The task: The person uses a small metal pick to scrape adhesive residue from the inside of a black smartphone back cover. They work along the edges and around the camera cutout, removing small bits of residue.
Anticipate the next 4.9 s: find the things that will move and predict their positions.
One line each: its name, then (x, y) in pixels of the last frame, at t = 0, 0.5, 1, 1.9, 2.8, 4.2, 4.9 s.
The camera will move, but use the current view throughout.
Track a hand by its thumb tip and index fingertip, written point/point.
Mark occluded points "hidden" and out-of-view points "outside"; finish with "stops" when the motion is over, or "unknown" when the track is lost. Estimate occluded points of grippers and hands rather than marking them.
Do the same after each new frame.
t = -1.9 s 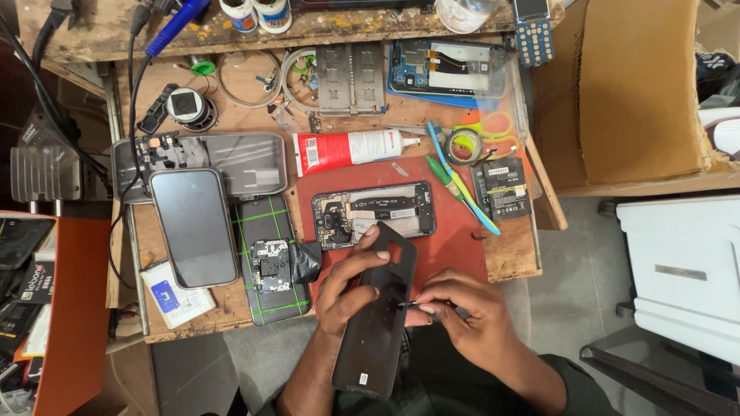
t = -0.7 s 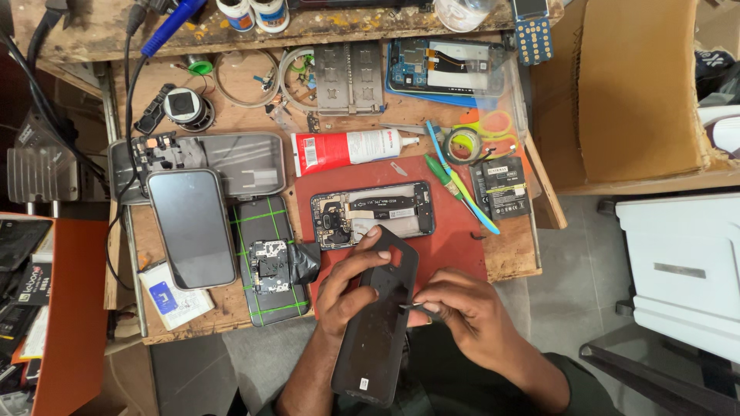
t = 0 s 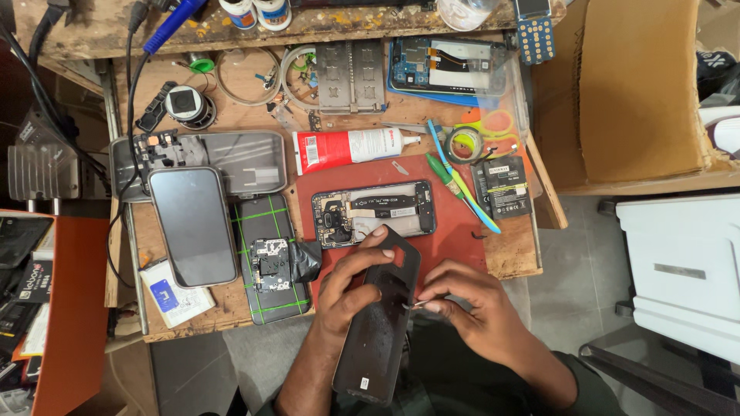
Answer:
black smartphone back cover: (377, 315) (375, 313) (368, 314) (355, 311) (372, 280) (389, 255) (354, 240)
small metal pick: (429, 304) (422, 303) (433, 284) (444, 283) (464, 270) (488, 206) (408, 298)
left hand: (392, 294)/(377, 289) (391, 288)/(375, 285) (420, 304)/(370, 287) (414, 315)/(366, 268) (394, 321)/(376, 228) (281, 277)/(376, 222) (288, 281)/(340, 224)
right hand: (429, 305)/(425, 297) (432, 300)/(421, 295) (431, 290)/(429, 277) (442, 286)/(434, 284) (441, 284)/(453, 258) (461, 216)/(470, 179) (408, 302)/(406, 290)

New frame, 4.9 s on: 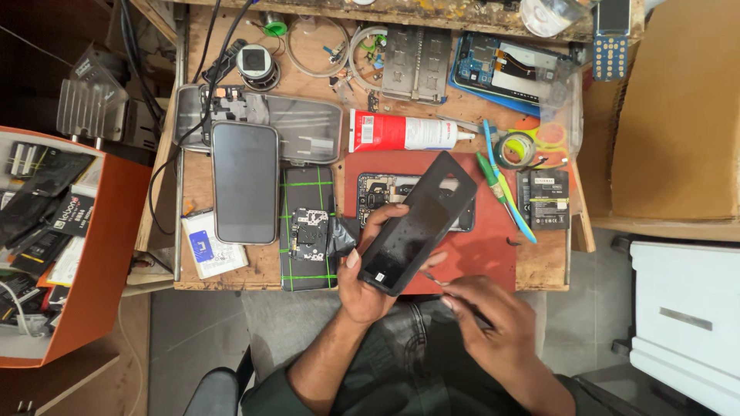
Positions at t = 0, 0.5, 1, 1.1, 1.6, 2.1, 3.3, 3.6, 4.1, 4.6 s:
black smartphone back cover: (417, 224) (406, 226) (404, 235) (404, 236) (394, 239) stops
small metal pick: (451, 292) (426, 291) (421, 298) (421, 299) (420, 299) (424, 301) (420, 302) (420, 301) (420, 304) (430, 304)
left hand: (352, 253)/(401, 208) (356, 263)/(389, 218) (365, 289)/(392, 233) (366, 292)/(394, 235) (364, 302)/(382, 241) (370, 311)/(382, 247) (357, 309)/(382, 245) (361, 309)/(386, 245) (361, 307)/(385, 244) (353, 299)/(384, 240)
right hand: (449, 296)/(450, 284) (451, 305)/(429, 285) (426, 308)/(428, 298) (430, 304)/(429, 296) (438, 301)/(424, 289) (426, 304)/(422, 294) (426, 303)/(425, 299) (429, 299)/(424, 294) (421, 305)/(420, 295) (422, 304)/(421, 289)

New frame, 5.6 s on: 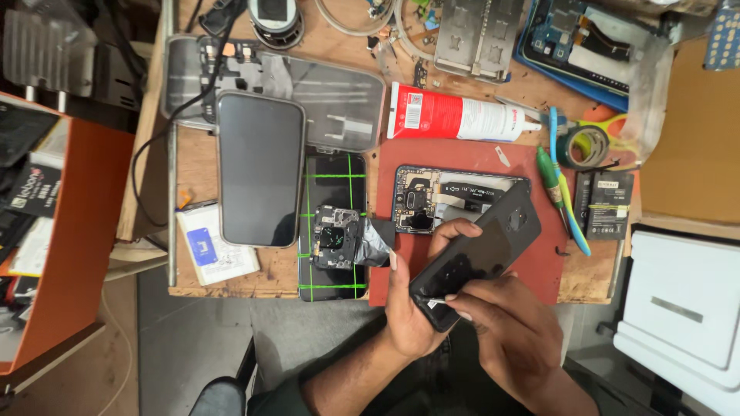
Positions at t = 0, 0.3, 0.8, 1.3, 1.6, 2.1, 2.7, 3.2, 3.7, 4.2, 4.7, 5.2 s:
black smartphone back cover: (475, 257) (468, 251) (467, 252) (463, 250) (459, 248) (460, 249) (457, 251) (467, 261) (449, 247) (407, 245) (411, 254) (397, 258)
small metal pick: (446, 302) (440, 306) (439, 305) (442, 304) (442, 311) (442, 313) (452, 315) (438, 313) (446, 329) (426, 356) (426, 361) (439, 368)
left hand: (388, 251)/(473, 235) (383, 251)/(469, 233) (383, 249)/(472, 235) (383, 248)/(470, 239) (379, 254)/(467, 234) (399, 260)/(466, 236) (400, 260)/(462, 237) (408, 264)/(476, 246) (398, 276)/(442, 238) (370, 316)/(384, 257) (378, 323)/(389, 260) (394, 339)/(378, 274)
right hand: (469, 310)/(459, 294) (455, 309)/(452, 296) (454, 304)/(448, 297) (450, 306)/(456, 294) (453, 308)/(450, 298) (445, 315)/(450, 304) (441, 318)/(446, 304) (450, 318)/(446, 299) (446, 335)/(449, 317) (466, 356)/(449, 342) (442, 367)/(449, 357) (430, 377)/(444, 360)

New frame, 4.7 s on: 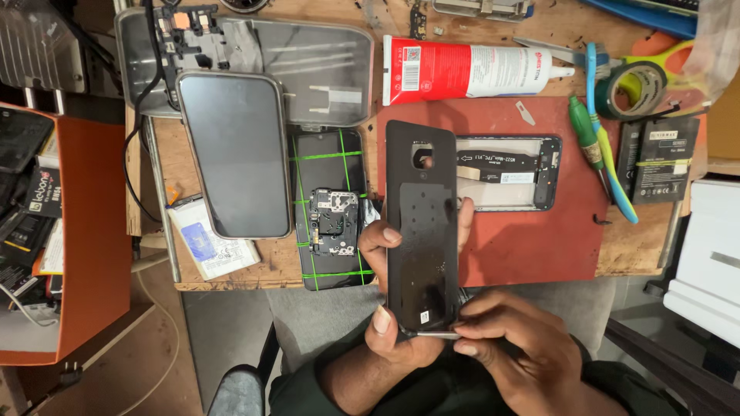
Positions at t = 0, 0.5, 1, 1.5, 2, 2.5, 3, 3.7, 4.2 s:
black smartphone back cover: (422, 229) (406, 234) (408, 234) (425, 209) (437, 198) (437, 200) (427, 207) (420, 208) (418, 208)
small metal pick: (442, 335) (455, 341) (446, 339) (468, 312) (466, 310) (493, 317) (492, 313) (490, 301) (492, 297)
left hand: (383, 309)/(397, 234) (401, 327)/(385, 251) (407, 334)/(378, 238) (439, 313)/(462, 173) (446, 317)/(479, 183) (446, 321)/(469, 173) (454, 320)/(461, 167) (466, 324)/(453, 161) (473, 328)/(447, 160)
right hand: (459, 341)/(466, 331) (446, 351)/(461, 334) (467, 335)/(446, 343) (468, 323)/(479, 310) (483, 305)/(464, 316) (483, 325)/(486, 305) (463, 318)/(479, 296) (478, 309)/(491, 299) (493, 305)/(494, 297)

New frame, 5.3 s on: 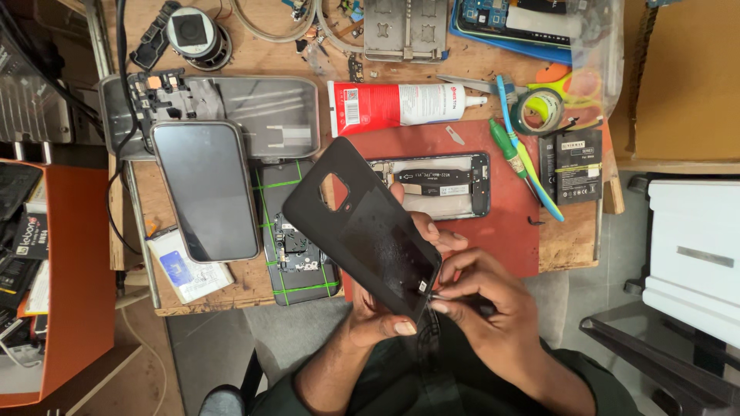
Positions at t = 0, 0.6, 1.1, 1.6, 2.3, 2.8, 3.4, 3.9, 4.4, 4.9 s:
black smartphone back cover: (364, 230) (361, 232) (366, 232) (367, 235) (362, 233) (365, 233) (362, 231) (361, 231) (370, 232) (384, 231)
small metal pick: (442, 297) (442, 297) (439, 294) (438, 292) (440, 290) (454, 285) (450, 284) (447, 270) (457, 266) (458, 260)
left hand: (410, 321)/(393, 189) (413, 325)/(392, 189) (415, 328)/(396, 194) (418, 329)/(397, 195) (415, 326)/(395, 191) (418, 322)/(398, 191) (418, 322)/(392, 190) (411, 319)/(393, 189) (418, 326)/(405, 191) (415, 334)/(415, 216)
right hand: (434, 303)/(442, 294) (432, 305)/(443, 292) (442, 299)/(440, 294) (444, 292)/(439, 292) (447, 288)/(440, 289) (446, 290)/(448, 283) (448, 287)/(447, 279) (450, 276)/(456, 266) (455, 269)/(465, 259) (465, 259)/(461, 252)

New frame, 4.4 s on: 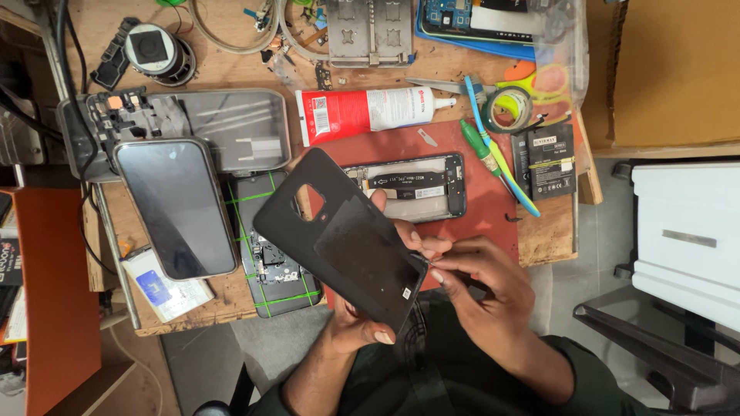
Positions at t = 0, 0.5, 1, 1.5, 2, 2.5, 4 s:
black smartphone back cover: (342, 240) (359, 237) (355, 235) (363, 230) (355, 235) (355, 233) (320, 225)
small metal pick: (436, 267) (437, 261) (437, 260) (433, 262) (442, 271) (450, 305) (520, 219)
left hand: (392, 333)/(377, 197) (392, 339)/(390, 221) (391, 327)/(386, 189) (376, 316)/(395, 184) (386, 323)/(384, 190) (386, 326)/(388, 187) (363, 313)/(354, 199)
right hand: (434, 270)/(442, 260) (443, 260)/(439, 253) (440, 263)/(435, 253) (442, 263)/(434, 254) (444, 280)/(440, 263) (426, 307)/(436, 285) (529, 203)/(506, 217)

